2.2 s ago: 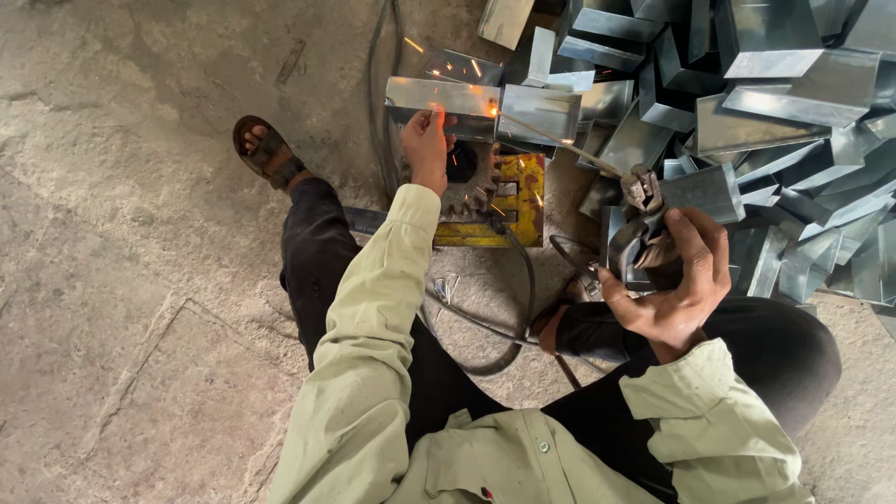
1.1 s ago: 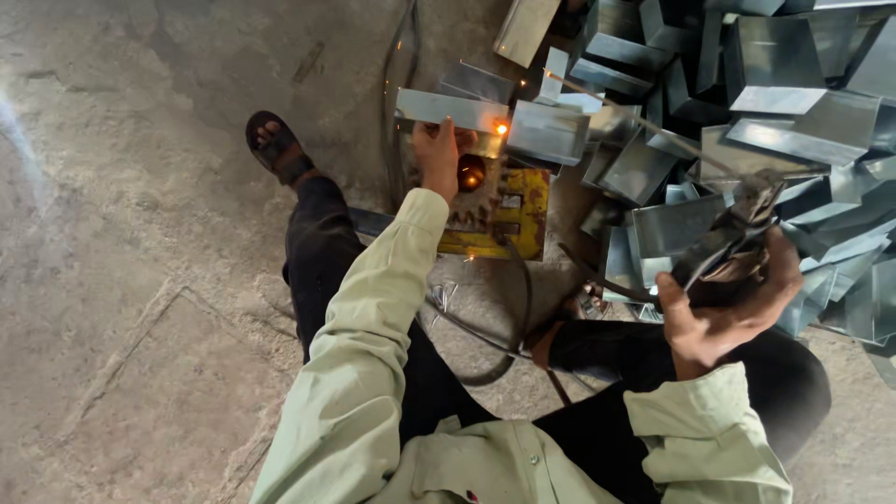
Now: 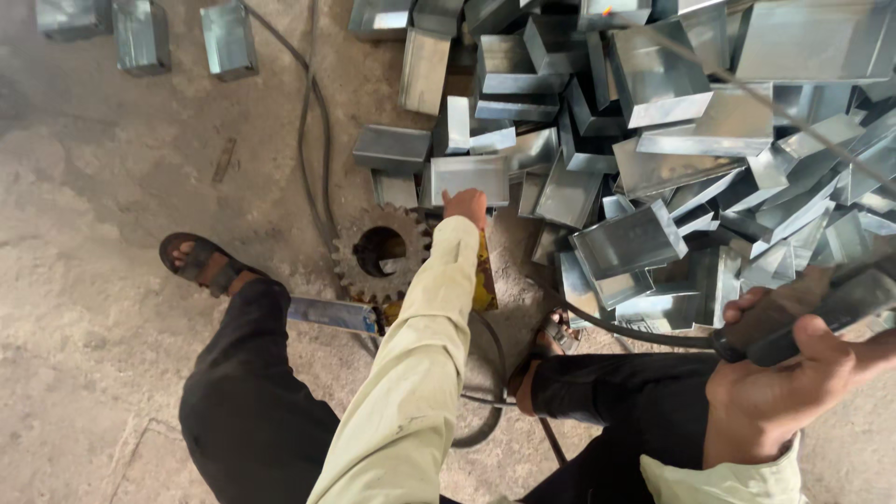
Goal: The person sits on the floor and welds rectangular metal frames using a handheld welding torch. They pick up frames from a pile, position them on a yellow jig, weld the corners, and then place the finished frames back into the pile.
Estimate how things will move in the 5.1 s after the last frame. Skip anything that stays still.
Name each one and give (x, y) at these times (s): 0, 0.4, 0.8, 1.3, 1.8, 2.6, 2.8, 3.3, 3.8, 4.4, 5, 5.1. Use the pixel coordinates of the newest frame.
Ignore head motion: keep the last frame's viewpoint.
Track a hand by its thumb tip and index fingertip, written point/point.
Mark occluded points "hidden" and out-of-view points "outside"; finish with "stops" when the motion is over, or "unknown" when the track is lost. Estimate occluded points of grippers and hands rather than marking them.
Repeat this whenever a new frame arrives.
welding electrode holder with rod: (812, 311) (815, 308) (755, 297) (596, 333) (522, 369) (515, 355) (503, 356) (509, 350) (546, 338) (563, 339) (521, 375) (521, 376)
rectangular sheet metal box: (469, 181) (469, 180) (461, 184) (354, 239) (310, 273) (310, 273) (310, 273) (310, 273) (310, 273) (338, 189) (349, 208) (350, 208)
left hand: (479, 211)/(479, 207) (480, 201)/(484, 192) (443, 171)/(450, 165) (359, 207)/(370, 201) (280, 206)/(283, 192) (231, 217)/(234, 211) (234, 217)/(238, 213) (246, 214)/(247, 210) (254, 194)/(220, 170) (344, 183)/(346, 186) (343, 203)/(353, 203) (345, 202)/(356, 203)
right hand: (802, 332)/(885, 291) (791, 333)/(882, 283) (705, 327)/(807, 277) (545, 356)/(630, 308) (493, 383)/(534, 360) (490, 378)/(535, 336) (483, 377)/(496, 365) (480, 377)/(522, 331) (511, 374)/(574, 327) (524, 373)/(589, 324) (496, 401)/(539, 356) (494, 401)/(539, 355)

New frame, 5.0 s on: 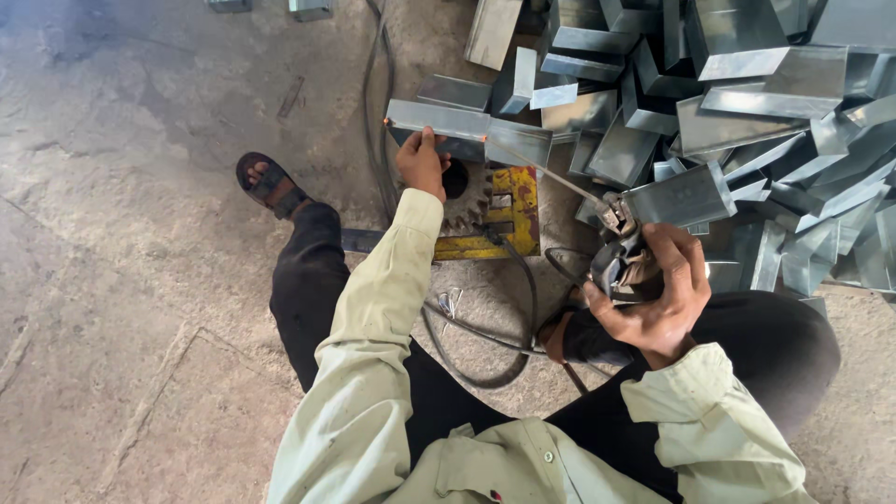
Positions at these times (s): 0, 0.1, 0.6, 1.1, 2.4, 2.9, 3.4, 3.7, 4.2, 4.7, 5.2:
welding electrode holder with rod: (626, 252) (626, 253) (627, 250) (625, 250) (675, 239) (624, 242) (624, 240) (623, 239) (613, 237) (619, 239) (610, 238)
rectangular sheet metal box: (438, 129) (439, 129) (441, 131) (442, 135) (436, 153) (434, 167) stops
left hand: (427, 129)/(435, 132) (428, 129)/(437, 132) (430, 132)/(438, 134) (443, 127)/(446, 132) (437, 143)/(450, 126) (404, 118)/(409, 96) (337, 129)/(337, 110) (327, 126)/(328, 115) stops
right hand: (592, 282)/(651, 229) (591, 281)/(652, 228) (591, 279)/(650, 226) (589, 275)/(644, 226) (627, 269)/(709, 219) (589, 267)/(644, 222) (590, 274)/(645, 221) (588, 271)/(638, 220) (582, 267)/(638, 214) (583, 266)/(641, 218) (576, 268)/(631, 217)

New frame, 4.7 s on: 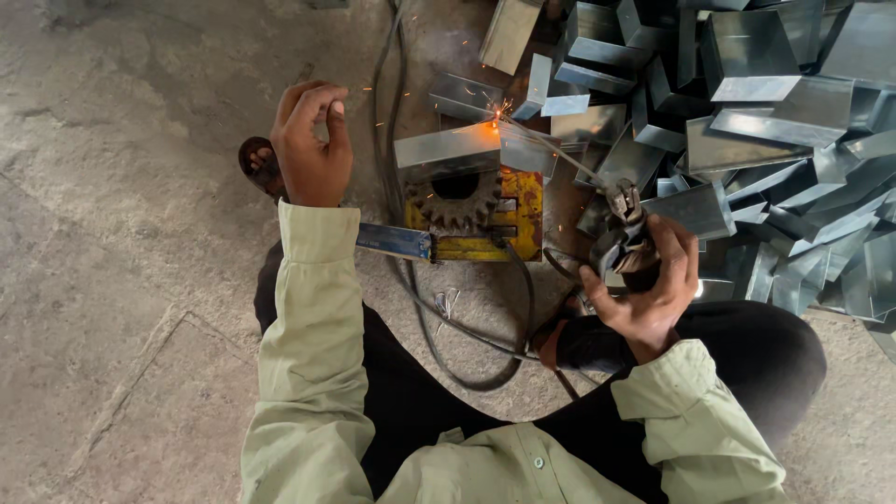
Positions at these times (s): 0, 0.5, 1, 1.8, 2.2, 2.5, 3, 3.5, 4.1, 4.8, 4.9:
welding electrode holder with rod: (627, 238) (619, 237) (620, 235) (658, 234) (676, 238) (653, 254) (634, 258) (639, 256) (629, 258) (663, 252) (670, 243)
rectangular sheet metal box: (448, 153) (448, 153) (448, 153) (448, 153) (468, 102) (450, 133) (446, 129) (452, 125) (450, 136) (453, 134) (440, 127)
left hand: (338, 97)/(341, 92) (340, 101)/(343, 94) (342, 104)/(348, 93) (438, 122)/(403, 70) (464, 125)/(441, 94) (441, 122)/(434, 113) (436, 126)/(438, 139) (396, 99)/(410, 125) (363, 98)/(379, 117) (373, 108)/(387, 126) (383, 109)/(392, 126)
right hand: (589, 264)/(652, 218) (581, 265)/(641, 217) (581, 266)/(640, 217) (608, 261)/(690, 214) (624, 264)/(714, 221) (608, 272)/(691, 230) (600, 286)/(662, 241) (601, 284)/(654, 240) (589, 283)/(649, 234) (616, 276)/(697, 230) (617, 272)/(702, 224)

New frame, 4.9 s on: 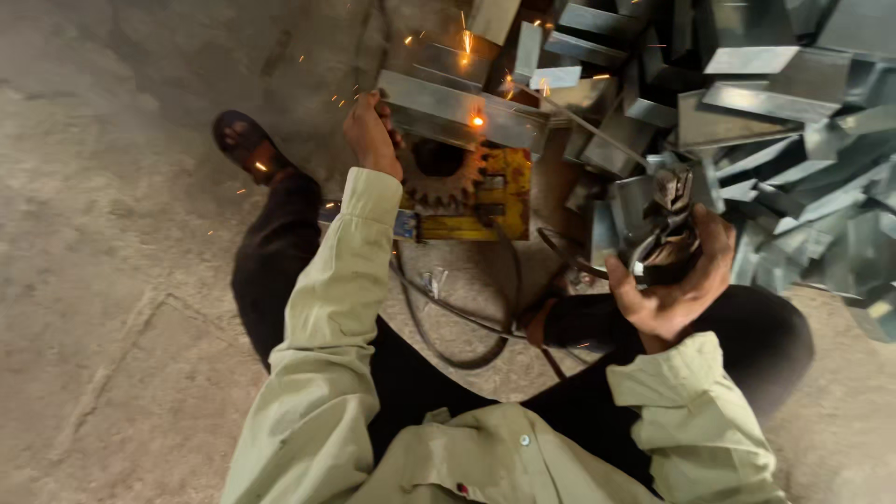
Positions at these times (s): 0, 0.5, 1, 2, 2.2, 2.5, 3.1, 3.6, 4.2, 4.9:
welding electrode holder with rod: (668, 230) (685, 230) (814, 256) (789, 250) (786, 251) (810, 244) (819, 229) (819, 237) (794, 302) (814, 350)
rectangular sheet metal box: (515, 127) (515, 127) (515, 127) (515, 127) (515, 127) (515, 127) (544, 98) (561, 98) (524, 200) (511, 212)
left hand: (372, 92)/(382, 110) (414, 106)/(419, 111) unknown
right hand: (613, 259)/(701, 210) (628, 257)/(721, 211) (757, 261)/(884, 247) (800, 246)/(809, 239) (799, 248)/(817, 239) (812, 250)/(878, 229) (816, 240)/(880, 210) (839, 246)/(852, 218) (831, 308)/(803, 282) (875, 337)/(857, 310)

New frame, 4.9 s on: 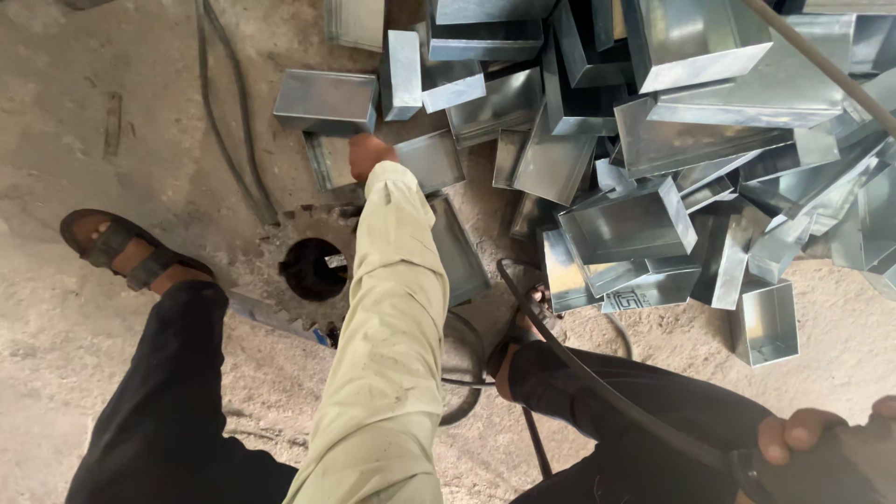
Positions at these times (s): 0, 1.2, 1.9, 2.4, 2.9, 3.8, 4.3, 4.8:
welding electrode holder with rod: (833, 469) (838, 498) (837, 457) outside outside outside outside outside
rectangular sheet metal box: (325, 101) (325, 101) (315, 70) (298, 101) (244, 405) (247, 371) (215, 437) (201, 447)
rectangular sheet metal box: (340, 158) hidden (527, 304) stops
shallow sheet metal tray: (552, 158) (540, 191) (553, 174) stops
left hand: (375, 142)/(364, 144) (546, 242)/(545, 234) (372, 74)/(369, 81) (261, 87)/(204, 77) (302, 396)/(290, 360) (278, 370)/(240, 327) (200, 390)/(140, 362) (13, 473)/outside
right hand: outside/(891, 418) outside/(876, 457) outside/(857, 391) outside outside outside outside outside

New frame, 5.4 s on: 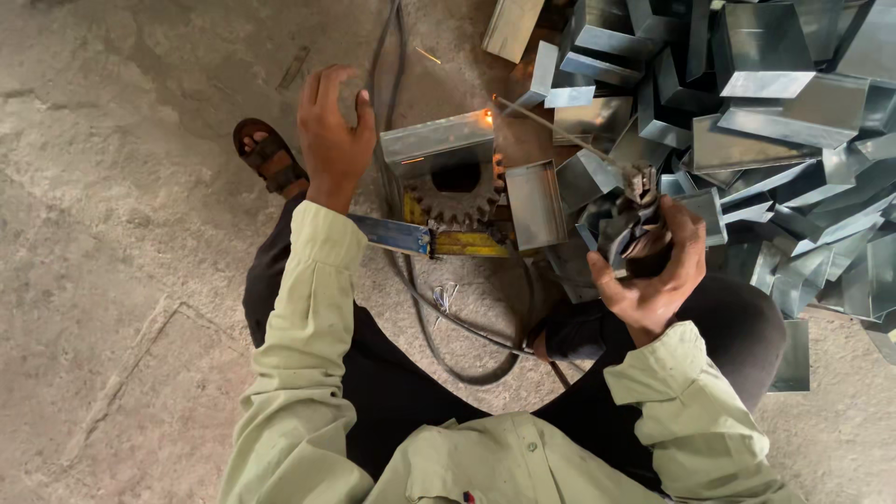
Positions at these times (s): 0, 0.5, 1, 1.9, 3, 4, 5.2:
welding electrode holder with rod: (637, 227) (631, 224) (629, 218) (664, 224) (728, 193) (702, 198) (619, 276)
rectangular sheet metal box: (438, 146) (438, 146) (438, 146) (438, 103) (411, 126) (429, 99) (439, 135)
left hand: (361, 93)/(354, 75) (363, 94)/(356, 73) (364, 92)/(357, 74) (450, 111)/(428, 103) (378, 101)/(372, 92) (428, 107)/(431, 100) (434, 161)/(436, 128)
right hand: (597, 252)/(666, 199) (598, 252)/(657, 197) (589, 247)/(650, 195) (619, 253)/(698, 208) (669, 230)/(753, 203) (653, 223)/(734, 182) (581, 294)/(646, 255)

